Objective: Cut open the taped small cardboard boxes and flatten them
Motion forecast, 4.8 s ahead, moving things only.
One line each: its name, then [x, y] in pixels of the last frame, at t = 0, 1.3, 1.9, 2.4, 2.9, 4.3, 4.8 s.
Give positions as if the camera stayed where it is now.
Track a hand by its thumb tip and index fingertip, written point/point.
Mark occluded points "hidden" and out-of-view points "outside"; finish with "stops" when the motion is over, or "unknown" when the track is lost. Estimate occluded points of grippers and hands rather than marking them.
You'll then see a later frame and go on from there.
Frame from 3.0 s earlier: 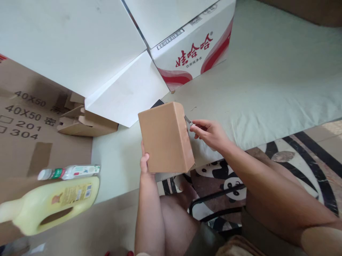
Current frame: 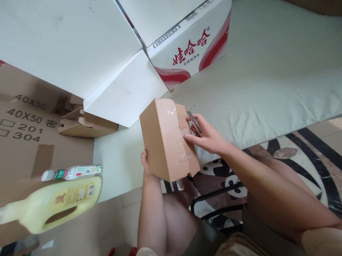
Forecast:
small brown cardboard box: [168, 139] [166, 139] [167, 140] [162, 138] [156, 136] stops
white utility knife: [194, 124] [194, 127] [195, 128] [191, 127] [188, 135] [188, 137] [188, 138]
right hand: [183, 137]/[185, 123] [188, 142]/[184, 122] [190, 142]/[186, 123] [190, 131]/[186, 135] [188, 137]/[196, 146] [188, 140]/[197, 147] [189, 141]/[197, 148]

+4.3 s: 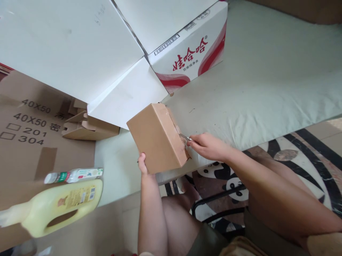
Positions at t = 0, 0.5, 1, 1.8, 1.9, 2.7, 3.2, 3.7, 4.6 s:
white utility knife: [188, 139] [189, 140] [189, 142] [191, 146] [191, 146] [190, 147] [190, 147] [190, 147] [192, 142]
right hand: [189, 142]/[197, 149] [190, 143]/[197, 150] [191, 144]/[198, 150] [192, 149]/[200, 156] [192, 150]/[199, 157] [191, 149]/[196, 158] [192, 149]/[196, 158] [192, 149]/[197, 157] [193, 144]/[199, 150]

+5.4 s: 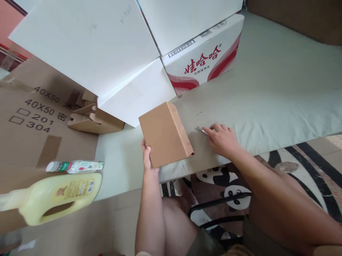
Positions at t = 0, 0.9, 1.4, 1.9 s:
white utility knife: [206, 132] [221, 137] stops
left hand: [149, 145]/[147, 140] [151, 145]/[150, 142] [152, 144]/[151, 142] [149, 148]/[154, 144]
right hand: [208, 137]/[201, 129] [203, 143]/[196, 141] [199, 145]/[195, 139] [200, 144]/[194, 139]

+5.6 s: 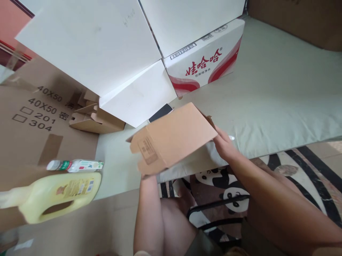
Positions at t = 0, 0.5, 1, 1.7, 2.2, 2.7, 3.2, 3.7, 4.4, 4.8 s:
small brown cardboard box: [173, 138] [171, 130] [169, 124] [170, 129] stops
white utility knife: [229, 137] [229, 137] [229, 137] [229, 137] [229, 137] [229, 137] [221, 137] [203, 132] [201, 132] [200, 132]
right hand: [208, 129]/[198, 128] [203, 133]/[194, 126] [203, 133]/[196, 127] [197, 140]/[194, 132] [202, 140]/[195, 132] [204, 138]/[199, 133] [210, 134]/[206, 133] [203, 135]/[199, 130] [203, 135]/[199, 136] [203, 135]/[200, 139]

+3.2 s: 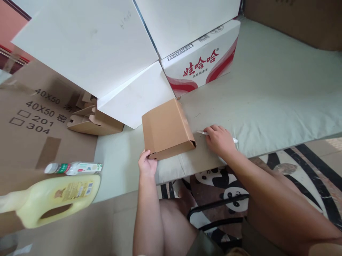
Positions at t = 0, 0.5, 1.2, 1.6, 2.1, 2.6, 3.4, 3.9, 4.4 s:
small brown cardboard box: [167, 129] [168, 129] [168, 129] [169, 129] [169, 130] [169, 130] [175, 130] [174, 142] [173, 147]
white utility knife: [219, 137] [201, 132] [199, 132] [198, 132] [200, 134] [219, 134] [224, 136] stops
left hand: [150, 150]/[149, 150] [150, 151]/[149, 150] [151, 151]/[150, 150] [150, 151]/[150, 150] [151, 149]/[150, 151] [151, 150]/[150, 152] [153, 148]/[155, 149] [158, 145]/[154, 144] [155, 146]/[156, 145]
right hand: [208, 134]/[205, 133] [201, 135]/[198, 130] [201, 135]/[198, 136] [201, 136]/[199, 139] [204, 136]/[201, 139] [208, 132]/[203, 129] [193, 145]/[189, 129] [199, 145]/[190, 139] [199, 145]/[192, 139]

